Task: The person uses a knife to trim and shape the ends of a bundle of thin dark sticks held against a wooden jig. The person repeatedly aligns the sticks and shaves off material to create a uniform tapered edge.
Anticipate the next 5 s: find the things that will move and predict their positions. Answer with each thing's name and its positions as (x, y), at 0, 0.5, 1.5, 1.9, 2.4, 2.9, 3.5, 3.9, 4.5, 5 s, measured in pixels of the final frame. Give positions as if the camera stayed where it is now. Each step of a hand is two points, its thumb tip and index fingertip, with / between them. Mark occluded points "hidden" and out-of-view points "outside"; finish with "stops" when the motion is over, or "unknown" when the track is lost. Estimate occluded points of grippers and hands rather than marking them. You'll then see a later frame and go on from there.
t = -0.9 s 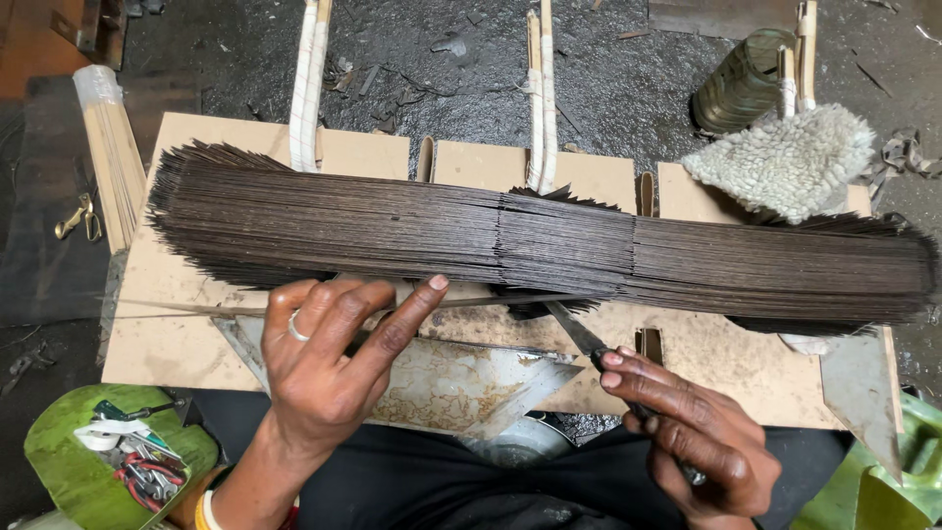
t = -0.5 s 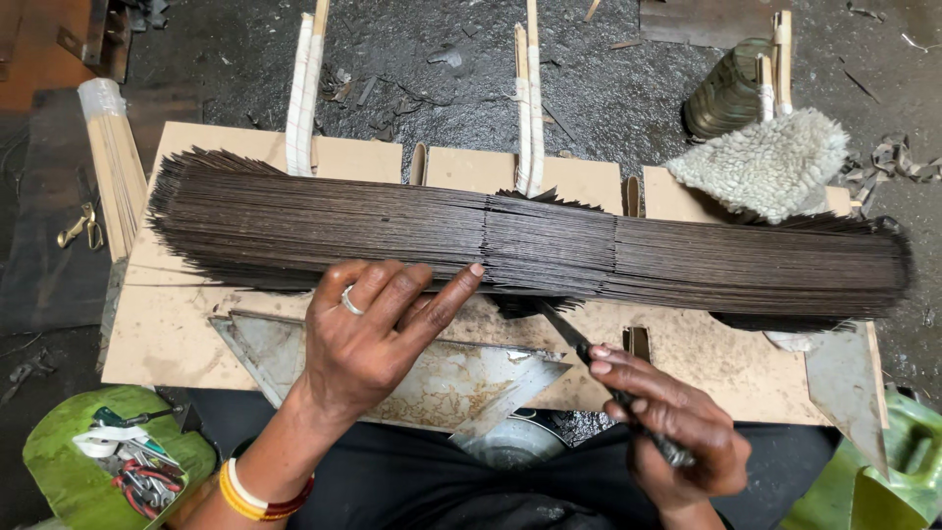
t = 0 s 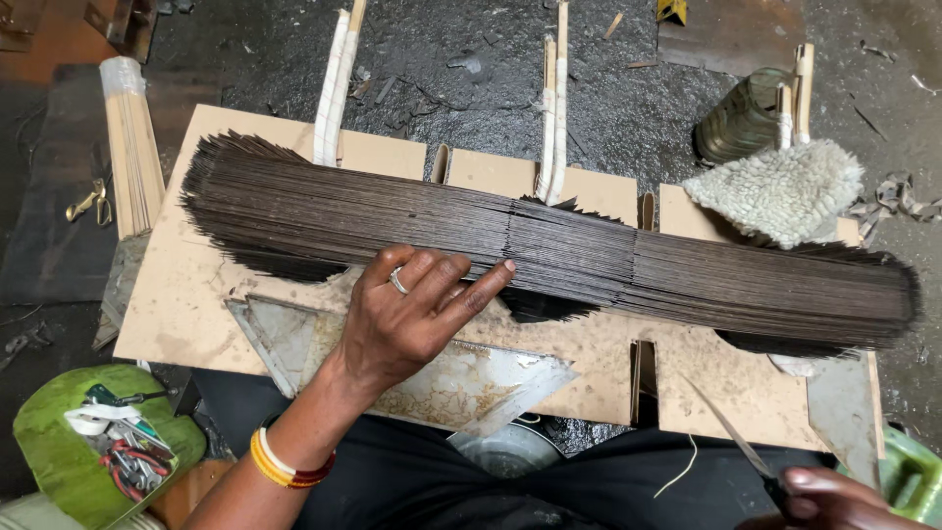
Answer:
steel knife with dark handle: (765, 474) (642, 370) (668, 380) stops
thin dark metal strip: (361, 268) (367, 254) (386, 261) (379, 261) (370, 257) (357, 262) (333, 262) (325, 261) (325, 261) hidden
left hand: (472, 284)/(511, 267) (481, 278)/(493, 256) (250, 246)/(219, 238) (240, 243)/(217, 235) (240, 244)/(221, 242) (252, 263)/(226, 256) (255, 268)/(227, 262) (256, 269)/(230, 266) (255, 266)/(229, 261) (259, 266)/(232, 249)
right hand: (713, 482)/(713, 465) (582, 347)/(598, 310) (505, 285)/(485, 259) (500, 288)/(481, 259) (480, 301)/(468, 264) (352, 278)/(337, 253) (345, 270)/(315, 250) (335, 269)/(311, 252) (335, 270)/(310, 251) (338, 287)/(305, 249)

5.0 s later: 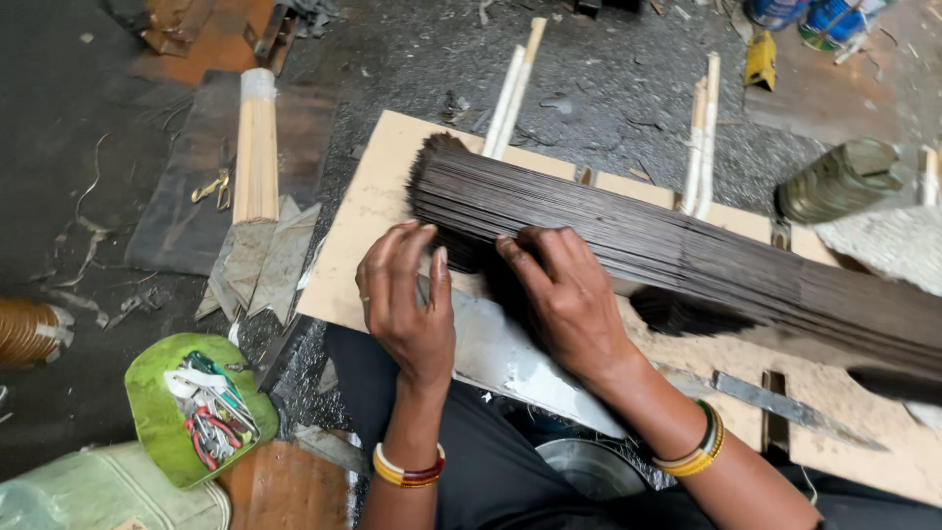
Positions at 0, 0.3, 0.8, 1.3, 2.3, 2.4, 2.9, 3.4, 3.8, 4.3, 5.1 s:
rust-stained metal sheet with angled ends: (515, 361) (515, 361) (515, 361) (515, 361) (515, 361) (515, 361) (515, 361) (515, 361) (515, 361) (540, 359) (564, 371)
left hand: (445, 249)/(435, 230) (488, 255)/(493, 243) (468, 251)/(474, 260) (472, 253)/(480, 263) (504, 253)/(513, 248) (502, 257)/(513, 250) (542, 398)/(546, 324) (471, 346)/(460, 286) (441, 334)/(444, 281) (440, 335)/(457, 293) (506, 372)/(490, 341)
right hand: (520, 275)/(505, 237) (629, 312)/(630, 269) (644, 313)/(651, 287) (644, 316)/(651, 292) (669, 329)/(665, 295) (678, 343)/(671, 303) (620, 429)/(634, 354) (610, 425)/(623, 352) (595, 427)/(614, 358) (601, 421)/(619, 358) (604, 436)/(640, 371)

